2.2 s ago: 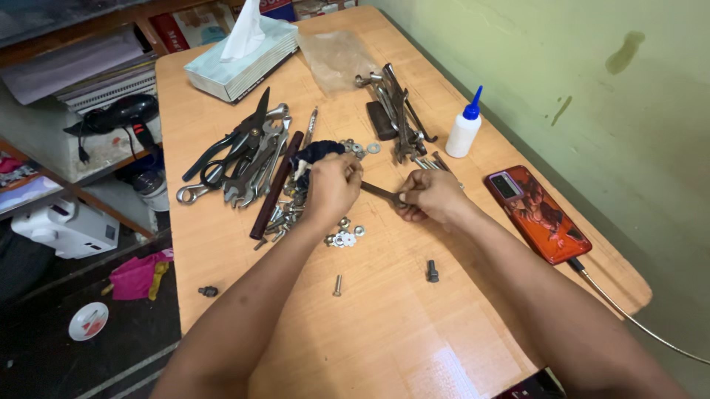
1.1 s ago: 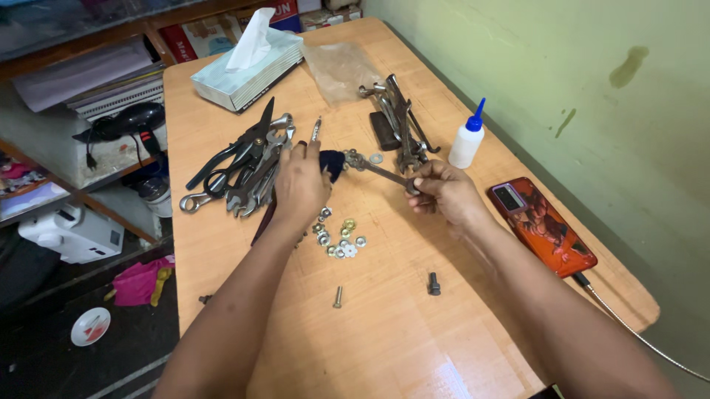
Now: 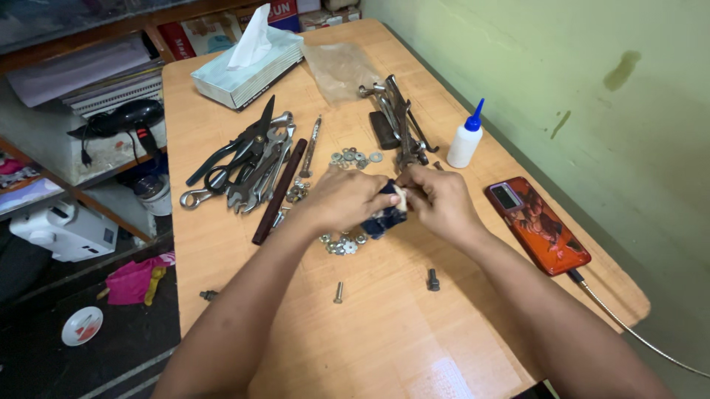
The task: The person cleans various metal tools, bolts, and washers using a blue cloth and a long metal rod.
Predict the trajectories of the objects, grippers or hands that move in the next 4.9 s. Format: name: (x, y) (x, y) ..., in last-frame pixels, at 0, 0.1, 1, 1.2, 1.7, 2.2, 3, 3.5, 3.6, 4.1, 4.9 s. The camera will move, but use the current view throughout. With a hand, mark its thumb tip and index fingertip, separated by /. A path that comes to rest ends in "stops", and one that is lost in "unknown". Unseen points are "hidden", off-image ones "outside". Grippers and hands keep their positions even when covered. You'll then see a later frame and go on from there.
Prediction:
open-ended steel wrench: (395, 187) (395, 191) (422, 122) (416, 133) (393, 153) (396, 149) (366, 186) (370, 183) (357, 156) (375, 157) (378, 177)
dark blue cloth with beige patch: (385, 212) (375, 208) (341, 153) (362, 170) (384, 181) (359, 170) (360, 163) (365, 161) (380, 175) (348, 168) (348, 188)
left hand: (394, 198)/(378, 204) (382, 198)/(368, 196) (328, 158)/(341, 143) (350, 171)/(361, 158) (374, 169)/(379, 131) (353, 173)/(355, 149) (349, 166)/(355, 147) (346, 159)/(361, 154) (372, 169)/(384, 167) (349, 156)/(351, 146) (340, 184)/(347, 177)
right hand: (405, 192)/(404, 187) (403, 192)/(404, 184) (449, 145)/(450, 143) (440, 152)/(439, 144) (427, 162)/(422, 157) (433, 158)/(426, 157) (381, 202)/(385, 200) (385, 195)/(387, 193) (385, 189)/(388, 185) (402, 180)/(405, 177) (408, 170)/(407, 169)

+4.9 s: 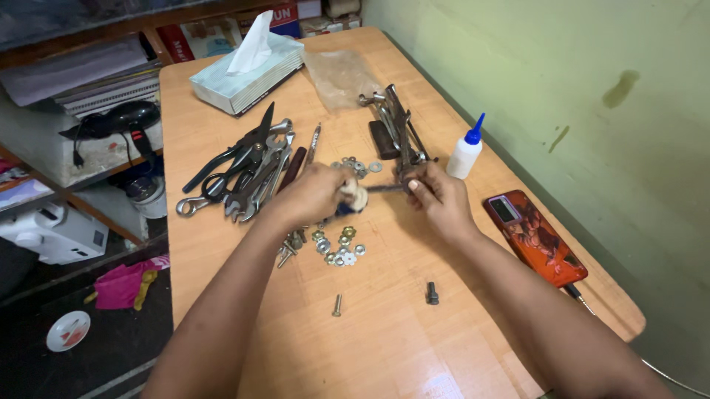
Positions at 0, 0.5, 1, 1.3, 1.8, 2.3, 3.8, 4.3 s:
open-ended steel wrench: (380, 188) (374, 163) (392, 151) (388, 153) (388, 155) (377, 160) (336, 172) (378, 152)
dark blue cloth with beige patch: (349, 198) (345, 145) (350, 154) (370, 170) (362, 162) (360, 170) (323, 159) (305, 151)
left hand: (342, 194)/(350, 188) (326, 131)/(333, 125) (326, 156)/(340, 129) (365, 185)/(356, 135) (330, 148)/(357, 149) (339, 167)/(341, 154) (302, 120)/(302, 125) (275, 120)/(289, 124)
right hand: (411, 182)/(410, 181) (394, 193)/(397, 190) (408, 185)/(412, 184) (407, 186)/(411, 186) (406, 189)/(409, 188) (400, 195)/(399, 194) (352, 180)/(352, 177) (406, 167)/(406, 166)

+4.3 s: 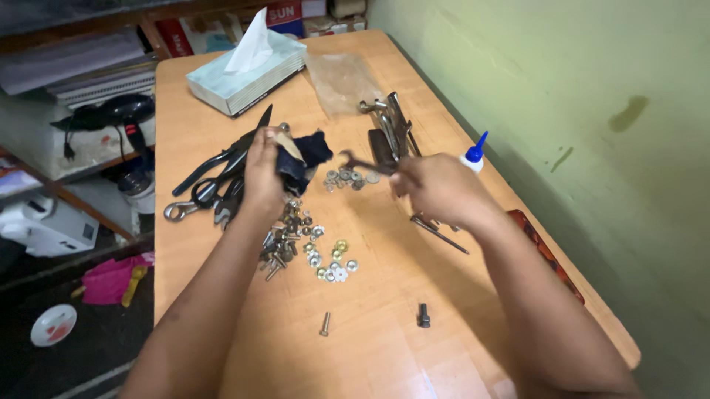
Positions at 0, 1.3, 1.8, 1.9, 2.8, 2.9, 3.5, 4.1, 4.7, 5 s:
open-ended steel wrench: (375, 167) (407, 105) (375, 135) (355, 152) (335, 194) (333, 195) (374, 170) stops
dark blue cloth with beige patch: (300, 160) (382, 187) (325, 176) (324, 179) (331, 168) (329, 168) (366, 196) (374, 201) (370, 205) (370, 205)
left hand: (269, 126)/(284, 130) (347, 226)/(352, 193) (333, 166)/(330, 158) (322, 171)/(311, 154) (314, 150)/(324, 156) (309, 149)/(321, 154) (361, 177)/(364, 178) (370, 187)/(366, 170) (368, 190)/(362, 188) (367, 185)/(367, 186)
right hand: (403, 186)/(403, 184) (399, 165)/(407, 150) (376, 166)/(386, 171) (370, 171)/(370, 184) (338, 197)/(345, 204) (335, 199)/(340, 208) (397, 179)/(397, 172) (392, 156)/(398, 155) (386, 154)/(389, 157) (380, 159)/(384, 162)

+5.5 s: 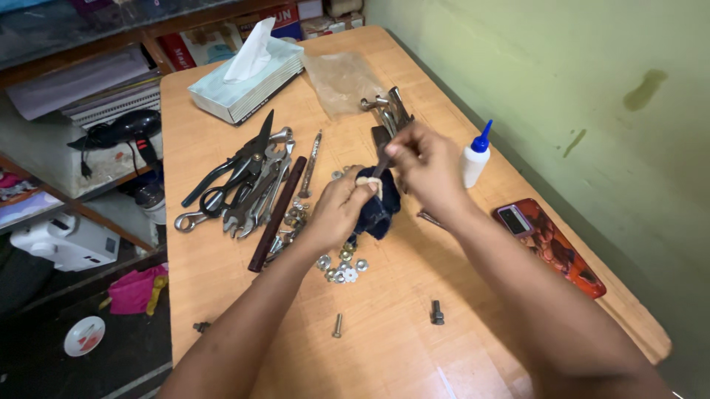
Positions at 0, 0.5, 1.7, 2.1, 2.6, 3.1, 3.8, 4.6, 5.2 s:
dark blue cloth with beige patch: (377, 203) (377, 205) (369, 205) (373, 208) (371, 208) (369, 198) (365, 218) (369, 202) (363, 198)
left hand: (371, 185)/(371, 188) (375, 189)/(373, 189) (369, 188)/(367, 192) (374, 192)/(377, 191) (371, 192)/(376, 195) (368, 177)/(372, 186) (373, 201)/(372, 202) (373, 185)/(365, 184) (366, 191)/(360, 182)
right hand: (392, 150)/(395, 154) (401, 144)/(403, 150) (391, 146)/(396, 151) (400, 140)/(402, 143) (397, 141)/(399, 145) (385, 146)/(388, 148) (395, 137)/(399, 143) (376, 152)/(381, 156) (389, 144)/(393, 151)

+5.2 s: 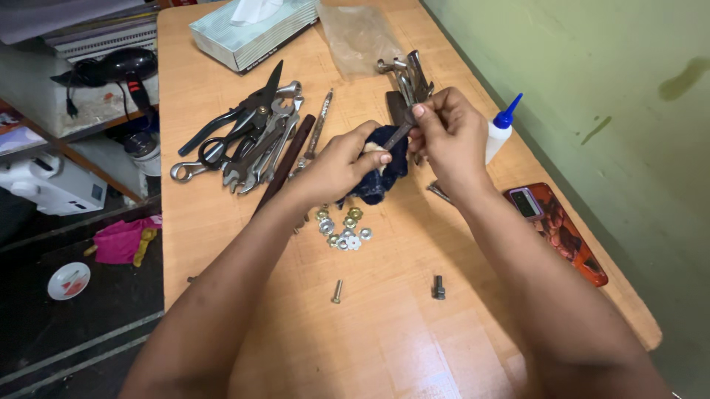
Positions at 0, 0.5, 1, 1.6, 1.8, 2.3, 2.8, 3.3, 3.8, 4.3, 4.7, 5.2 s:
open-ended steel wrench: (395, 139) (387, 148) (388, 159) (389, 153) (389, 150) (389, 144) (369, 138) (341, 166) (346, 175) (361, 178) (401, 99) (439, 100)
dark blue cloth with beige patch: (383, 165) (370, 182) (378, 173) (389, 140) (385, 138) (366, 172) (348, 128) (340, 136) (334, 143) (342, 150) (269, 108) (327, 146)
left hand: (388, 157)/(382, 147) (377, 138)/(393, 150) (383, 136)/(367, 146) (395, 158)/(382, 118) (387, 169)/(399, 117) (381, 166)/(371, 151) (378, 123)/(353, 118) (350, 118)/(331, 119) (297, 96)/(315, 113) (337, 117)/(344, 125) (228, 81)/(262, 85) (312, 113)/(320, 118)
right hand: (419, 107)/(423, 116) (398, 149)/(404, 143) (389, 152)/(397, 171) (395, 130)/(393, 149) (396, 131)/(391, 128) (410, 135)/(413, 135) (396, 128)/(400, 153) (357, 168)/(347, 192) (352, 185)/(368, 188) (377, 190)/(394, 191) (394, 132)/(393, 146) (448, 127)/(451, 115)

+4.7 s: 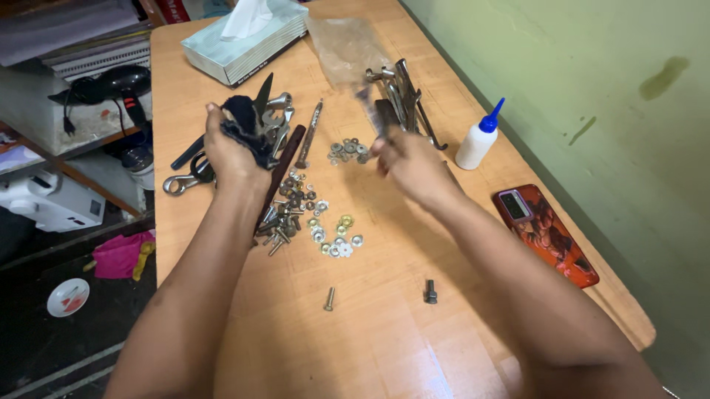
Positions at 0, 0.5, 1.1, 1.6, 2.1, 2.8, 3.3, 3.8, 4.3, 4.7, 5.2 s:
open-ended steel wrench: (374, 114) (412, 113) stops
dark blue cloth with beige patch: (247, 129) (306, 162) (259, 133) (289, 140) (296, 155) (337, 165) (292, 139) (422, 214) (372, 205) (359, 200) (338, 192)
long pointed metal rod: (311, 133) (311, 133) (311, 133) (311, 133) (309, 132) (366, 153) (374, 193) (353, 196) (403, 209) (395, 203) (386, 195)
left hand: (206, 105)/(239, 107) (289, 131)/(297, 135) (251, 98)/(246, 104) (298, 162)/(295, 149) (309, 146)/(292, 141) (353, 171)/(346, 142) (290, 120)/(271, 109) (408, 218)/(423, 183) (364, 205)/(376, 186) (426, 228)/(401, 214) (353, 157)/(333, 159)
right hand: (367, 145)/(368, 158) (421, 137)/(423, 126) (403, 142)/(409, 127) (395, 150)/(402, 145) (359, 161)/(363, 159) (392, 152)/(383, 147) (424, 200)/(413, 199) (426, 209)/(428, 196) (421, 217)/(428, 205) (409, 233)/(412, 230) (428, 212)/(433, 204)

